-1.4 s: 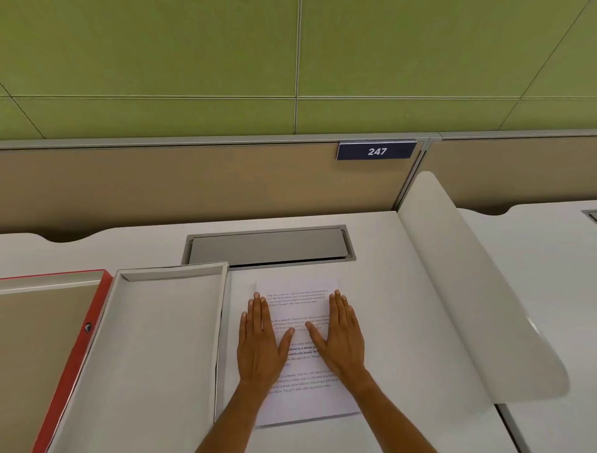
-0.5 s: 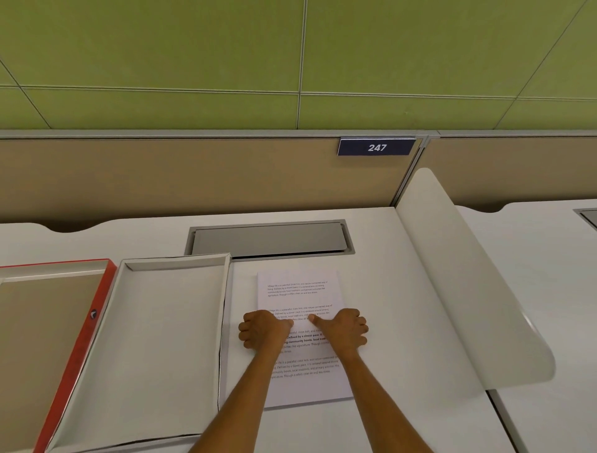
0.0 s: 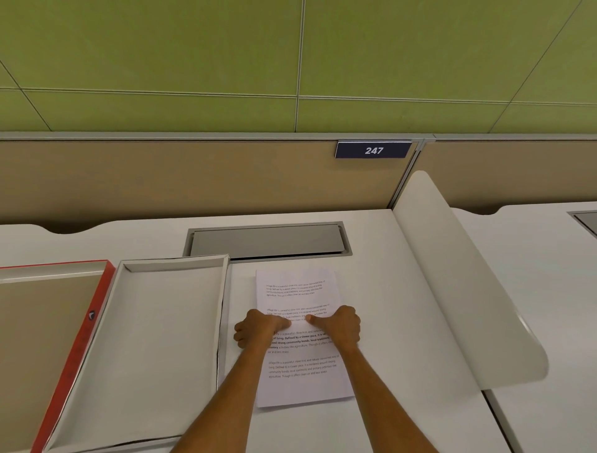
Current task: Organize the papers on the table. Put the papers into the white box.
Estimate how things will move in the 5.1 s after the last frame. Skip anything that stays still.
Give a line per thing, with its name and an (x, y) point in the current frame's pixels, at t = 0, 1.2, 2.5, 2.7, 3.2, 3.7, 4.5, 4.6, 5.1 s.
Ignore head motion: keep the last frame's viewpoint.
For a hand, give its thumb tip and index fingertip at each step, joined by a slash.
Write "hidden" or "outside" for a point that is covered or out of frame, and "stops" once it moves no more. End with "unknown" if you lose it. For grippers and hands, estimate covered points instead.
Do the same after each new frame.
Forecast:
stack of printed papers: (300, 332) (319, 303) (317, 300) (312, 304) (279, 323) (197, 335) (149, 339) stops
left hand: (289, 321)/(263, 324) (306, 302)/(278, 298) (302, 306)/(280, 289) (299, 300)/(273, 290) (269, 306)/(247, 299) (184, 320)/(164, 316) (140, 326)/(130, 317) (140, 326)/(131, 318) (142, 327)/(137, 320)
right hand: (305, 317)/(337, 317) (331, 302)/(360, 292) (326, 303)/(355, 292) (322, 297)/(352, 289) (293, 307)/(322, 299) (210, 318)/(243, 307) (164, 326)/(196, 313) (166, 326)/(196, 313) (172, 327)/(195, 316)

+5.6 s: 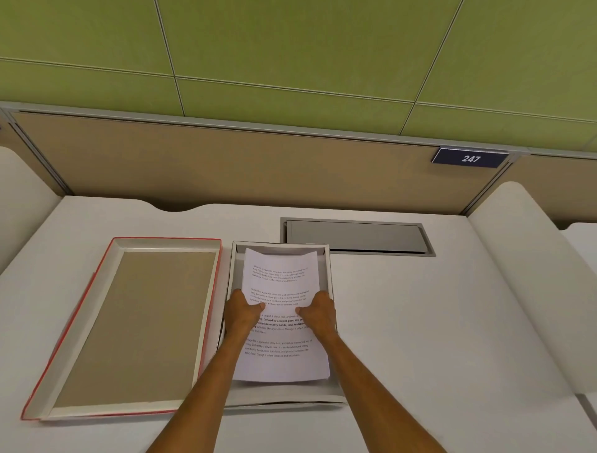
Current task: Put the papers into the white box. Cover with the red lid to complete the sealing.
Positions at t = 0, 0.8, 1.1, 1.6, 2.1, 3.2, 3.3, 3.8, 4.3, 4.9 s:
red box lid: (141, 320) (141, 320) (141, 320) (141, 320) (141, 320) (141, 320) (141, 320) (145, 320) (134, 316) (145, 305)
left hand: (264, 305)/(252, 299) (264, 312)/(243, 306) (266, 312)/(246, 304) (273, 313)/(248, 298) (291, 372)/(280, 358) (266, 358)/(273, 368) (234, 348)/(239, 354) (81, 329)/(57, 326) (56, 323)/(45, 322) (131, 282)/(97, 254)
right hand: (296, 308)/(311, 299) (301, 311)/(315, 304) (298, 312)/(314, 305) (297, 289)/(310, 281) (276, 273)/(280, 252) (272, 270)/(276, 248) (260, 269)/(265, 244) (188, 316)/(198, 312) (207, 318)/(208, 313) (128, 250)/(138, 259)

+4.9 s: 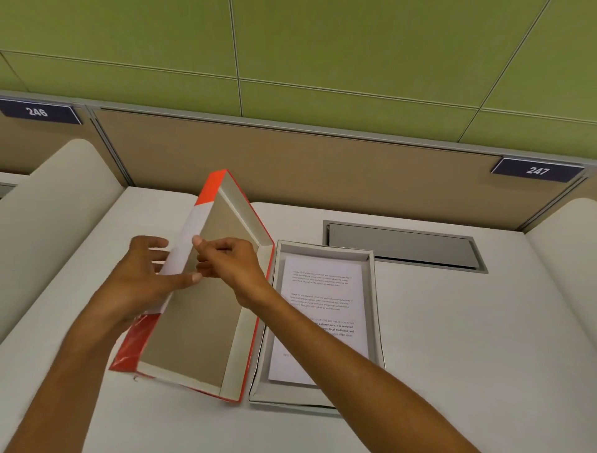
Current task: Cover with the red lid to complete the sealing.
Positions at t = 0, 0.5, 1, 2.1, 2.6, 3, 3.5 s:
red box lid: (201, 294) (228, 291) (282, 290) (325, 319) stops
left hand: (198, 271)/(167, 243) (206, 259)/(208, 274) (233, 265)/(245, 261) (274, 289)/(266, 272) (297, 295)/(279, 270) (307, 303)/(292, 276) (306, 305)/(290, 280)
right hand: (196, 241)/(201, 250) (231, 249)/(229, 250) (355, 250)/(342, 255) (382, 306)/(383, 295) (361, 309)/(381, 286) (345, 311)/(365, 284) (342, 312)/(365, 286)

